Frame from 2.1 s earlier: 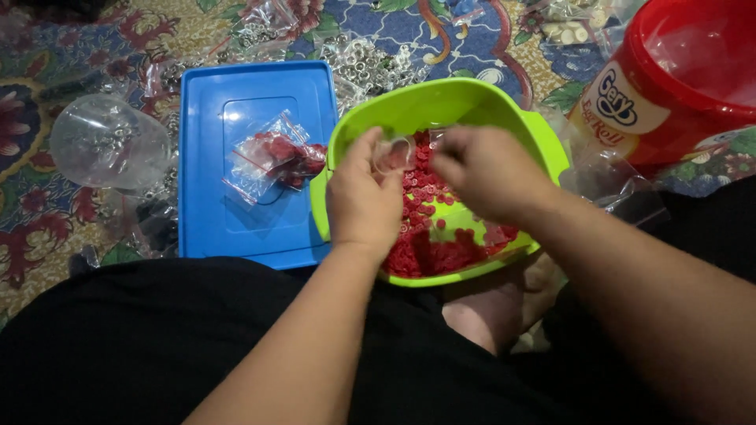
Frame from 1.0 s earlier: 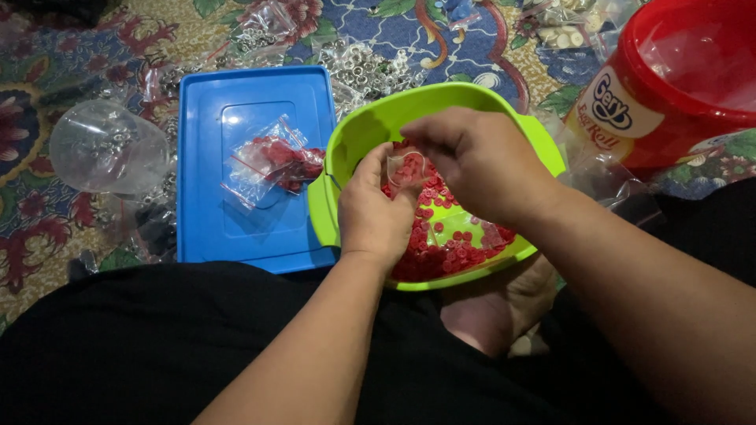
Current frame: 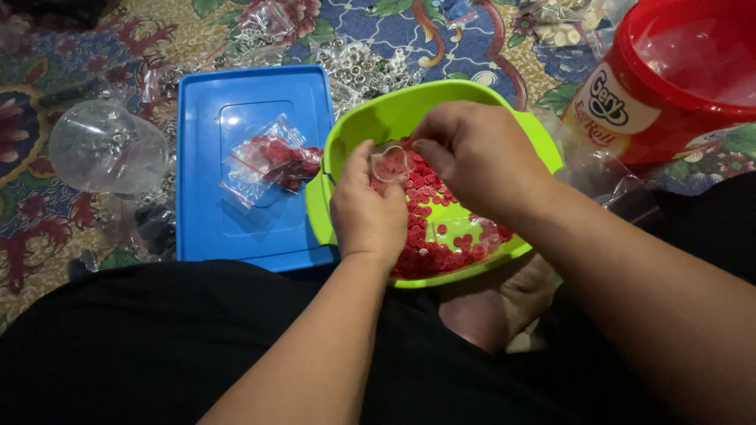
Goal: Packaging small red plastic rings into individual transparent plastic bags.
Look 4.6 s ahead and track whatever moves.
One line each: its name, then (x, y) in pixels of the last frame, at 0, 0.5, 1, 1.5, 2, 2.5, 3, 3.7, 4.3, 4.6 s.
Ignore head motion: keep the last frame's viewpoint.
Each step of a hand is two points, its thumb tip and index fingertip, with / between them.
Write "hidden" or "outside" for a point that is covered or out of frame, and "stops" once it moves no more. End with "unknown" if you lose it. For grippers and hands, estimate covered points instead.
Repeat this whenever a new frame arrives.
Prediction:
small clear zip bag with red rings: (390, 166) (401, 163) (419, 147) (426, 187) (420, 195) (368, 156) (269, 151) stops
empty clear zip bag: hidden hidden hidden hidden hidden hidden hidden (426, 126) (405, 167) (419, 181)
left hand: (396, 183)/(368, 146) (427, 179)/(378, 141) (395, 168)/(378, 142) (408, 174)/(403, 161) (422, 178)/(415, 172) (343, 128)/(348, 126) (298, 140)/(234, 143) (390, 141)/(399, 135) (402, 154)/(386, 174) (427, 203)/(418, 182)
right hand: (426, 145)/(419, 145) (417, 150)/(418, 158) (450, 118)/(444, 111) (432, 172)/(416, 142) (428, 175)/(432, 175) (483, 103)/(482, 107) (558, 140)/(558, 128) (473, 108)/(469, 90) (441, 133)/(437, 103) (436, 173)/(422, 158)

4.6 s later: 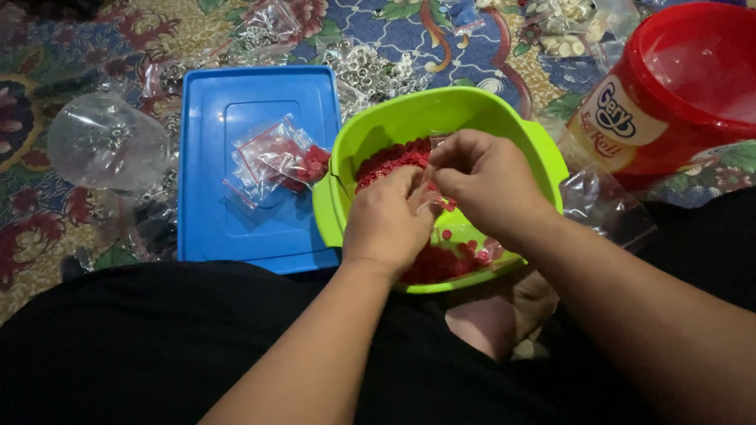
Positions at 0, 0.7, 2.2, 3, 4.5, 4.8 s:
left hand: (431, 208)/(422, 186) (423, 209)/(428, 203) (580, 96)/(571, 66) (738, 34)/(737, 34) (395, 347)/(399, 342) (395, 358)/(385, 350)
right hand: (441, 179)/(427, 163) (447, 179)/(426, 162) (681, 31)/(671, 14) (673, 62)/(669, 83) (434, 298)/(451, 339) (439, 356)/(452, 366)

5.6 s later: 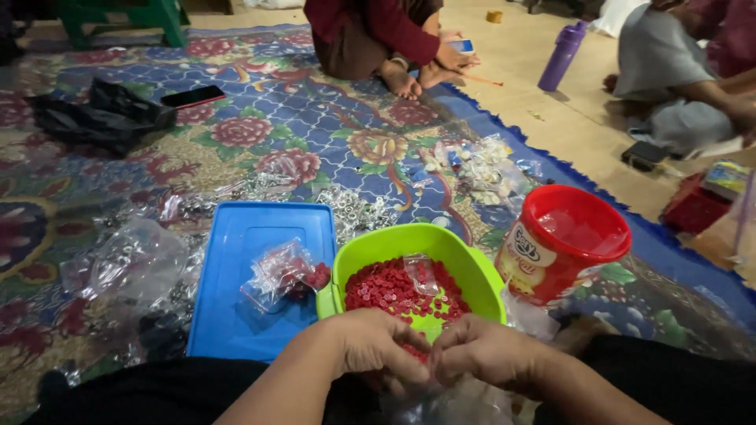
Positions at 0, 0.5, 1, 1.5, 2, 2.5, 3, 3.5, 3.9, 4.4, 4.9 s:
bunch of clear zip bags: (455, 401) outside stops
empty clear zip bag: hidden (422, 324) (405, 275) (376, 263) (451, 268) (469, 316) (452, 294) (420, 287) (423, 307) (403, 309) (391, 304)
left hand: (418, 380)/(428, 360) (414, 298)/(408, 299) (394, 258)/(388, 261) (345, 253)/(347, 253) (430, 259)/(430, 252) (497, 271)/(481, 263) (447, 285)/(439, 281) (392, 259)/(376, 265) (414, 310)/(407, 314) (410, 340)/(401, 280) (395, 317)/(390, 301)
right hand: (441, 369)/(436, 379) (420, 277)/(415, 287) (415, 269)/(417, 261) (435, 294)/(435, 286) (446, 421)/(434, 399) (472, 318)/(454, 316) (474, 284)/(469, 285) (460, 283)/(444, 288) (431, 316)/(425, 304) (410, 325)/(404, 331) (419, 305)/(408, 291)

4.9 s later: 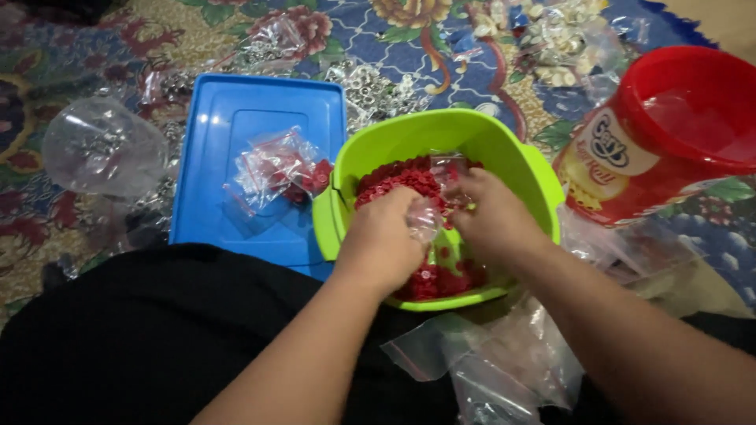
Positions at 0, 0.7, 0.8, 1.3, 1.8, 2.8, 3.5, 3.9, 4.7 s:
empty clear zip bag: (422, 218) (443, 159) (477, 127) hidden hidden hidden hidden hidden hidden
small clear zip bag: (448, 172) (467, 196) (481, 190) (461, 191) (441, 191) (423, 214) (434, 222) (436, 221) (437, 234)
left hand: (425, 235)/(421, 214) (471, 160)/(443, 154) (510, 124)/(475, 118) (539, 177)/(506, 189) (428, 205)/(419, 196) (431, 223)/(430, 223) (441, 232)/(436, 230) (419, 234)/(423, 236) (451, 252)/(458, 219)
right hand: (459, 220)/(445, 201) (481, 210)/(484, 190) (461, 219)/(464, 211) (504, 203)/(510, 188) (493, 197)/(496, 190) (443, 216)/(440, 204) (452, 228)/(451, 225) (463, 218)/(467, 219) (450, 243)/(463, 259)

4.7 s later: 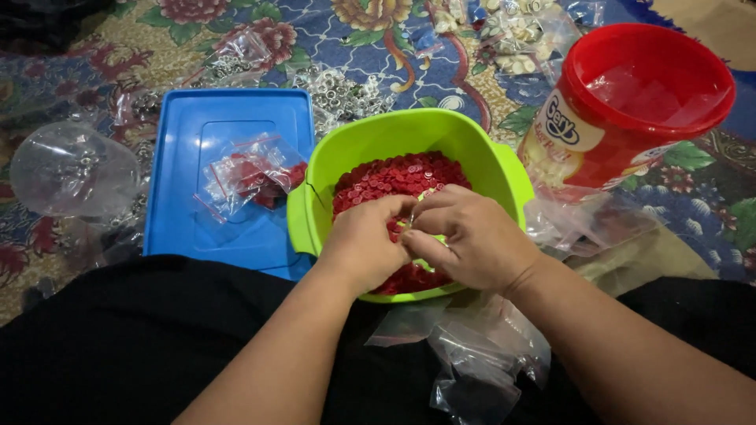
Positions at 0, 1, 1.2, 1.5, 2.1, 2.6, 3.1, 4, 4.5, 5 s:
small clear zip bag: (402, 228) (374, 196) (371, 196) (372, 197) (378, 197) (377, 197) (377, 197) (379, 203) (383, 209) (384, 210)
small clear zip bag: hidden hidden (429, 223) (439, 171) (483, 141) (425, 334) (411, 343) (399, 340) stops
left hand: (410, 243)/(416, 211) (386, 213)/(367, 189) (386, 211)/(366, 189) (388, 213)/(368, 191) (393, 213)/(373, 190) (392, 211)/(373, 189) (394, 210)/(372, 189) (392, 214)/(373, 192) (388, 224)/(384, 201) (389, 223)/(385, 198)
right hand: (403, 233)/(418, 247) (432, 255)/(417, 256) (434, 214)/(421, 200) (466, 158)/(468, 158) (511, 150)/(515, 150) (442, 314)/(433, 306) (463, 343)/(458, 328) (422, 280)/(416, 278) (402, 217)/(393, 212) (402, 206)/(398, 209)

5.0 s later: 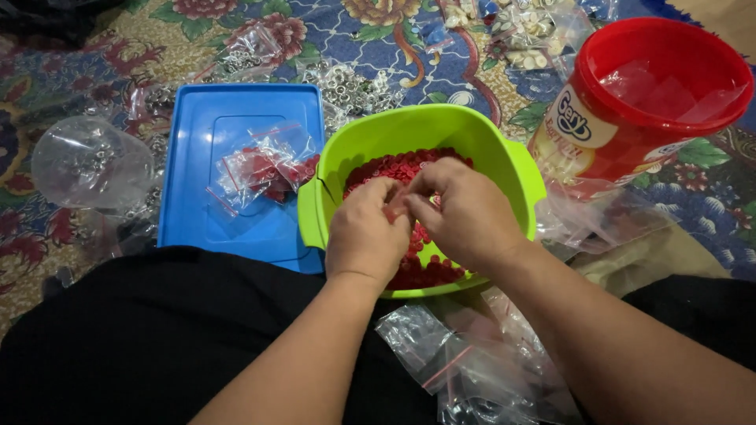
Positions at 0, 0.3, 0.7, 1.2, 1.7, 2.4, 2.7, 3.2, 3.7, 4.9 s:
left hand: (401, 218)/(397, 193) (405, 224)/(404, 197) (401, 218)/(401, 186) (405, 208)/(399, 202) (405, 213)/(399, 203) (410, 219)/(400, 215) (403, 223)/(410, 205) (408, 210)/(386, 187) (407, 216)/(390, 190) (398, 209)/(384, 186)
right hand: (415, 202)/(411, 204) (412, 204)/(412, 208) (402, 210)/(412, 217) (445, 256)/(457, 254) (435, 217)/(441, 223) (408, 205)/(398, 195) (411, 212)/(402, 199) (436, 271)/(441, 268) (431, 250)/(420, 246) (427, 272)/(425, 267)

